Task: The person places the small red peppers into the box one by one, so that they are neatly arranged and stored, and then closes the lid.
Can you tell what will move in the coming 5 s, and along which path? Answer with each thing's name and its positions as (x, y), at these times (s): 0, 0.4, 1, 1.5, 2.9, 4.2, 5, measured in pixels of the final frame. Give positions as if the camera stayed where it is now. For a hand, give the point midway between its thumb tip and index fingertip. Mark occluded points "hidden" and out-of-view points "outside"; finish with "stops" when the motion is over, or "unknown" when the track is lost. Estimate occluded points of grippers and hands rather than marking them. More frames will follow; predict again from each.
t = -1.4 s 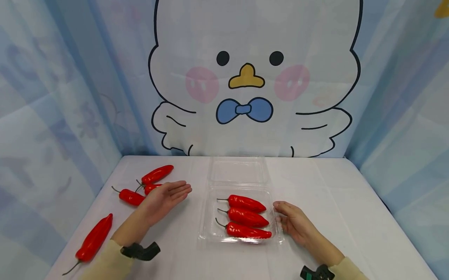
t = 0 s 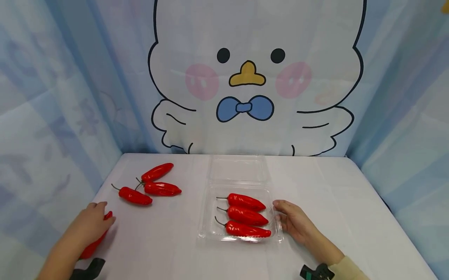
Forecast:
red pepper: (96, 239) (110, 232) (127, 223) (141, 216) (203, 192) (247, 196) (249, 197)

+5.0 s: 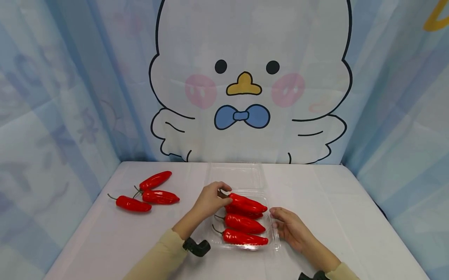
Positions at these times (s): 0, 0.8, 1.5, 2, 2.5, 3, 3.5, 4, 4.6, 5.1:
red pepper: (133, 205) (133, 205) (133, 205) (133, 205) (133, 205) (133, 205) (136, 201) (136, 202) (138, 204) (149, 206)
left hand: (233, 195) (223, 189) (201, 190) (174, 194) (151, 196) (137, 194) (131, 200) (127, 204) (128, 207) (139, 211)

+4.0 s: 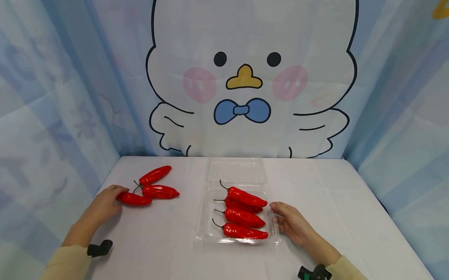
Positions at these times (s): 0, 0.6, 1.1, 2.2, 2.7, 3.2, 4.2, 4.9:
red pepper: (134, 200) (136, 202) (147, 204) (169, 197) (185, 202) (200, 201) (228, 204) (241, 205)
left hand: (128, 199) (129, 202) (139, 206) (156, 193) (172, 192) (186, 189) (213, 192) (223, 196)

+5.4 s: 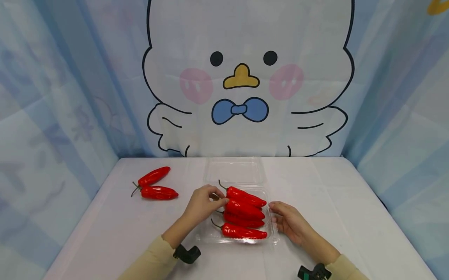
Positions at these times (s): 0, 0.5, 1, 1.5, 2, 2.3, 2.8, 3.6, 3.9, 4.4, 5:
left hand: (228, 199) (224, 197) (213, 192) (191, 191) (172, 191) (163, 191) (155, 193) (157, 195) (159, 195) (158, 192) (153, 188)

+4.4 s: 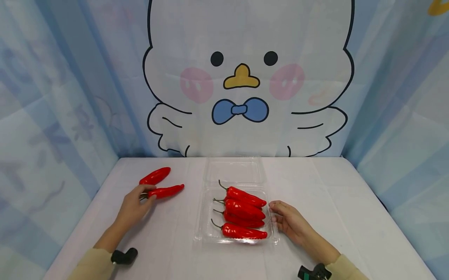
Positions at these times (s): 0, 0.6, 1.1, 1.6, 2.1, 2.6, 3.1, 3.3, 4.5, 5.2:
red pepper: (165, 192) (166, 188) (175, 187) (186, 195) (199, 205) (212, 212) (224, 214) (230, 215) (244, 223) (245, 223)
left hand: (158, 192) (153, 188) (161, 186) (172, 190) (184, 195) (197, 202) (209, 205) (216, 206) (232, 214) (232, 220)

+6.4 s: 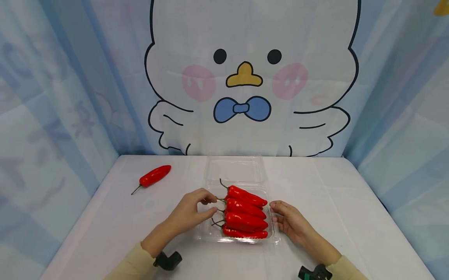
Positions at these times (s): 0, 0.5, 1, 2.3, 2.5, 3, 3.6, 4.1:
red pepper: (155, 176) (155, 176) (155, 176) (155, 175) (155, 175) (157, 175) (160, 177) (163, 180)
left hand: (218, 205) (197, 190) (180, 185) (145, 178) (145, 180) (149, 182) (152, 184) (154, 186)

